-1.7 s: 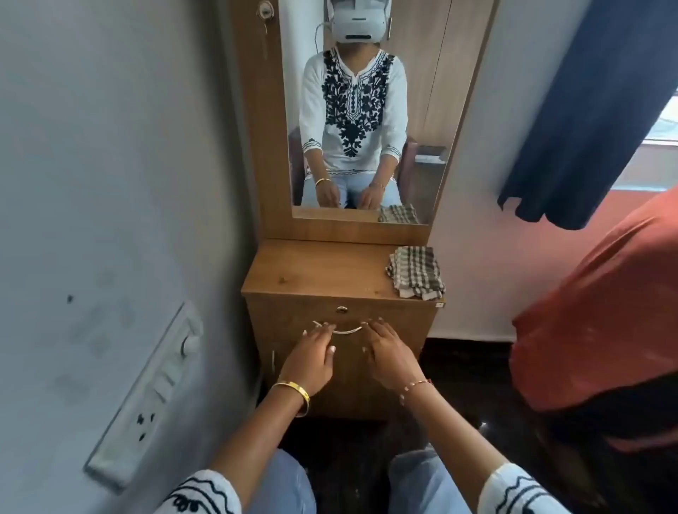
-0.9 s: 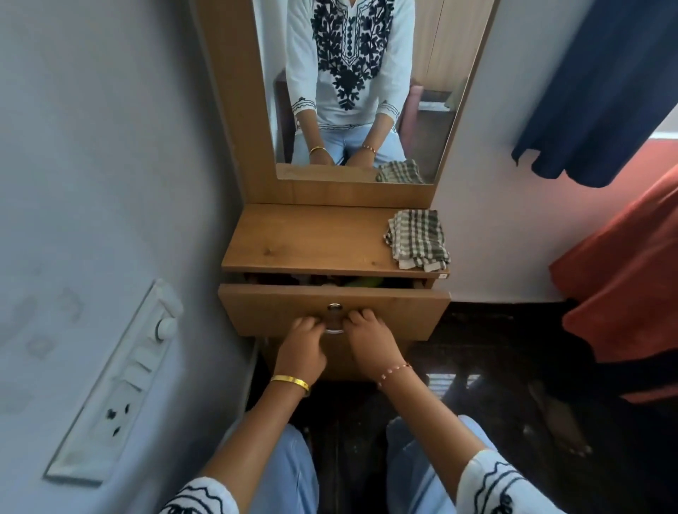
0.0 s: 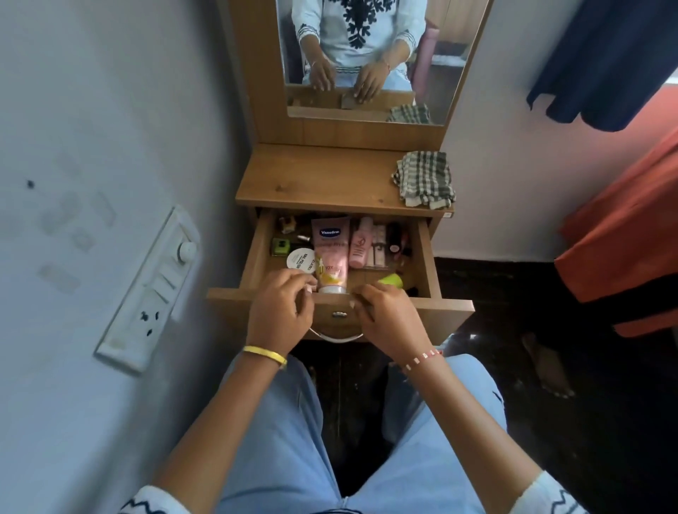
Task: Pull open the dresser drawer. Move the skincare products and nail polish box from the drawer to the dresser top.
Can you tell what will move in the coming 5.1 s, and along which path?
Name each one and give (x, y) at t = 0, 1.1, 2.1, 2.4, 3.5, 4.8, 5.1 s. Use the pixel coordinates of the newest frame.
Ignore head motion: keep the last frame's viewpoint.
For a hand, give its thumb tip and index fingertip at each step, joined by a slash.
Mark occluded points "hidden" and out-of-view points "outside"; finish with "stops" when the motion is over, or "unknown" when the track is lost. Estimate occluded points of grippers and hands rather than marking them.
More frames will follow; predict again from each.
wooden dresser drawer: (339, 301) (338, 324) stops
pink Vaseline tube: (331, 252) (331, 252) (333, 264) (301, 214) (275, 162) (269, 169) (269, 169)
small pink bottle: (360, 244) (361, 269) (357, 283) (341, 230) (304, 161) stops
clear box of pink nails: (377, 247) (377, 247) (377, 247) (377, 247) (377, 247) (357, 257) (358, 257)
left hand: (308, 285)/(315, 286) (327, 286)/(323, 284) (341, 284)/(326, 268) (315, 230)/(278, 208) (271, 155)/(263, 157) (333, 259)/(341, 255) (340, 268)/(343, 259)
right hand: (356, 299)/(355, 296) (365, 271)/(365, 274) (346, 281)/(356, 277) (340, 242)/(346, 236) (303, 158)/(310, 165) (372, 269)/(371, 266) (378, 274)/(377, 266)

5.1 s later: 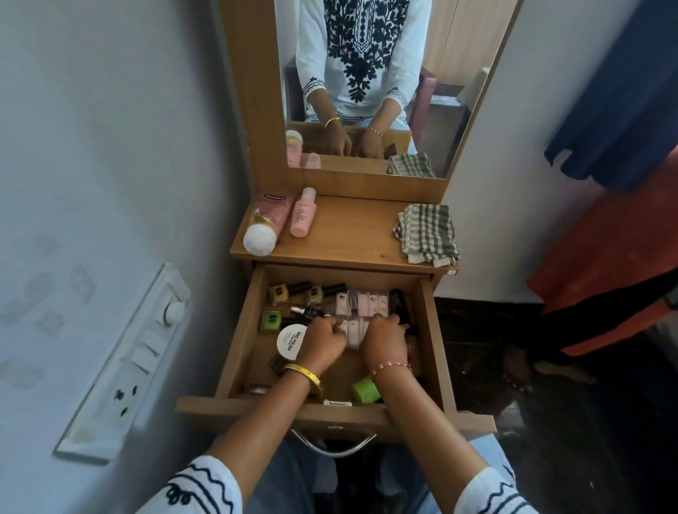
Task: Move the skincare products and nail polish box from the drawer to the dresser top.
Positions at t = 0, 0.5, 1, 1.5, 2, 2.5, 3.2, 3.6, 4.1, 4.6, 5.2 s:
clear box of pink nails: (358, 319) (357, 324) (355, 321) (355, 324) (355, 327) (352, 328) (339, 330) (340, 331) (342, 330) (335, 320) (336, 323)
left hand: (339, 327)/(342, 316) (332, 332)/(337, 322) (331, 335)/(334, 321) (330, 336)/(334, 324) (327, 332)/(326, 322) (334, 330)/(335, 325) (316, 320)/(327, 322) (315, 323)/(328, 324) (315, 317)/(327, 315) (309, 312)/(322, 311) (311, 317)/(322, 317)
right hand: (379, 333)/(378, 322) (376, 337)/(380, 326) (375, 320)/(394, 310) (373, 326)/(377, 325) (379, 333)/(375, 333) (379, 334)/(378, 335) (358, 335)/(367, 334) (359, 337)/(370, 331) (359, 338)/(363, 324) (352, 341)/(350, 339) (352, 344)/(350, 338)

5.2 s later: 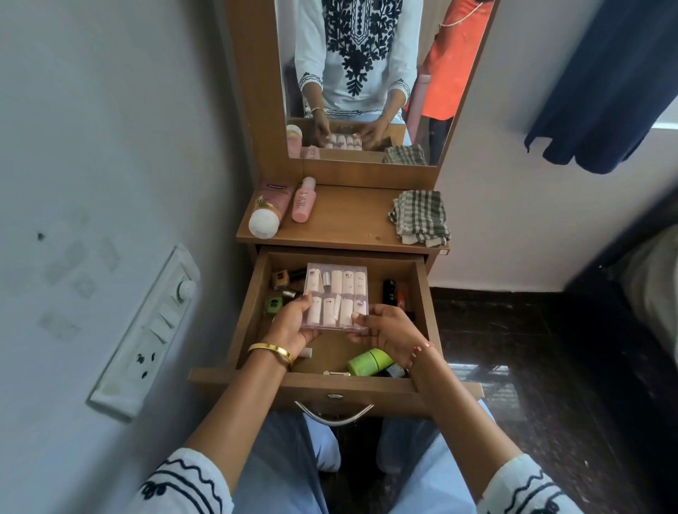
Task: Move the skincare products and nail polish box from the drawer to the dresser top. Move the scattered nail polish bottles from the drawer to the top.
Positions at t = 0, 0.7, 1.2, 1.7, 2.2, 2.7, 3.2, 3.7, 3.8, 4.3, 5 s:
clear box of pink nails: (336, 297) (339, 299) (341, 299) (340, 296) (342, 282) (345, 238) (346, 229) (350, 210) (351, 204) stops
left hand: (313, 294)/(322, 295) (308, 301)/(318, 299) (316, 303)/(322, 302) (317, 300)/(321, 301) (315, 290)/(318, 281) (322, 244)/(325, 232) (328, 240)/(320, 226) (330, 232)/(337, 206) (334, 224)/(339, 201) (330, 224)/(337, 205) (276, 302)/(286, 294)
right hand: (351, 317)/(349, 313) (359, 309)/(356, 313) (360, 309)/(358, 314) (354, 311)/(352, 311) (358, 308)/(356, 296) (358, 253)/(361, 247) (357, 245)/(370, 222) (362, 226)/(358, 216) (363, 220)/(360, 211) (364, 227)/(359, 204) (296, 322)/(304, 321)

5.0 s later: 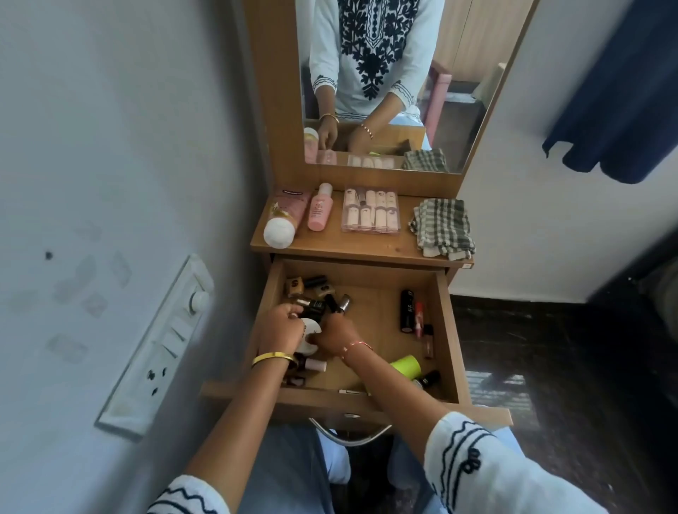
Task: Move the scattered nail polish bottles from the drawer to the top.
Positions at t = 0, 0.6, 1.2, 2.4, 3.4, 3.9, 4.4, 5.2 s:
round white jar: (306, 336) (309, 326) (319, 317) (325, 334) (346, 241) (340, 243) stops
lime green roll-on bottle: (404, 369) (404, 369) (386, 382) (375, 349) (405, 225) stops
left hand: (290, 315)/(300, 306) (287, 305)/(299, 296) (309, 304)/(311, 306) (318, 321)/(317, 318) (341, 234)/(334, 240) (341, 234)/(323, 233) (345, 252)/(321, 227) (316, 312)/(322, 303)
right hand: (309, 336)/(318, 333) (314, 329)/(316, 326) (390, 355)/(392, 354) (371, 359)/(374, 330) (395, 226)/(409, 217) (398, 230)/(414, 215) (401, 240)/(418, 216) (338, 308)/(347, 303)

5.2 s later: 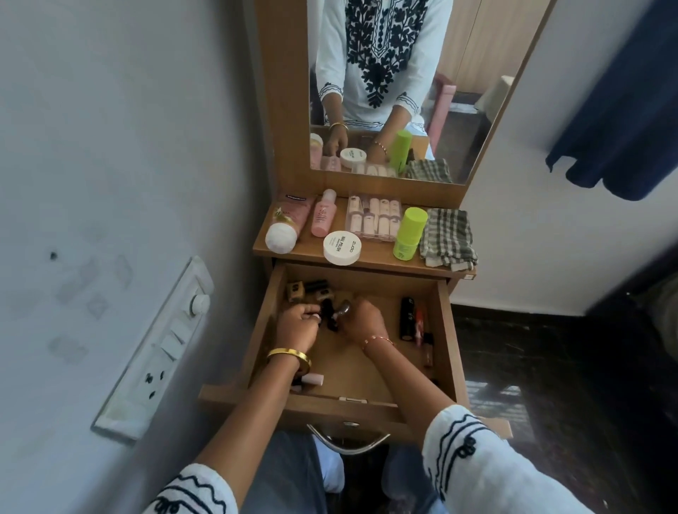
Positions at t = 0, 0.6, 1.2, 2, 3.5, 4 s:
silver glitter nail polish: (338, 314) (330, 312) (306, 313) (318, 326) (326, 282) (358, 185)
beige nail polish with black cap: (324, 298) (324, 298) (324, 300) (352, 314) (362, 264) (396, 177)
left hand: (316, 318)/(322, 309) (323, 316)/(325, 316) (306, 307)/(305, 303) (322, 317)/(329, 309) (319, 253)/(328, 270) (360, 168)/(353, 170)
right hand: (338, 314)/(347, 309) (333, 329)/(334, 304) (338, 312)/(326, 306) (364, 315)/(357, 312) (363, 251)/(367, 240) (395, 160)/(399, 154)

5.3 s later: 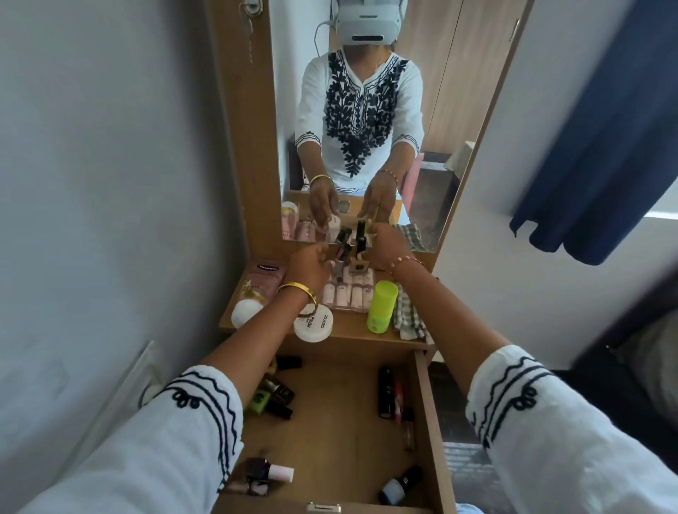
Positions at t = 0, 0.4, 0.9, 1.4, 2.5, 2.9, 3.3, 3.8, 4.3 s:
dark copper nail polish: (278, 390) (278, 390) (278, 390) (277, 391) (259, 378) (260, 377) (278, 318) (323, 262) (332, 262)
green nail polish with black cap: (264, 404) (264, 404) (264, 404) (264, 404) (277, 416) (290, 421) (315, 329) (363, 263) (360, 269)
left hand: (330, 261)/(327, 245) (309, 282)/(314, 273) (257, 392)/(272, 385) (256, 406)/(261, 376) (259, 380)/(265, 375) (270, 388)/(260, 373) (299, 332)/(288, 306) (321, 274)/(332, 264) (335, 269)/(339, 258)
right hand: (362, 255)/(367, 236) (348, 259)/(347, 229) (300, 395)/(299, 396) (289, 397)/(296, 398) (285, 419)/(290, 410) (291, 392)/(300, 393) (327, 295)/(329, 292) (367, 236)/(365, 234) (365, 246)/(361, 242)

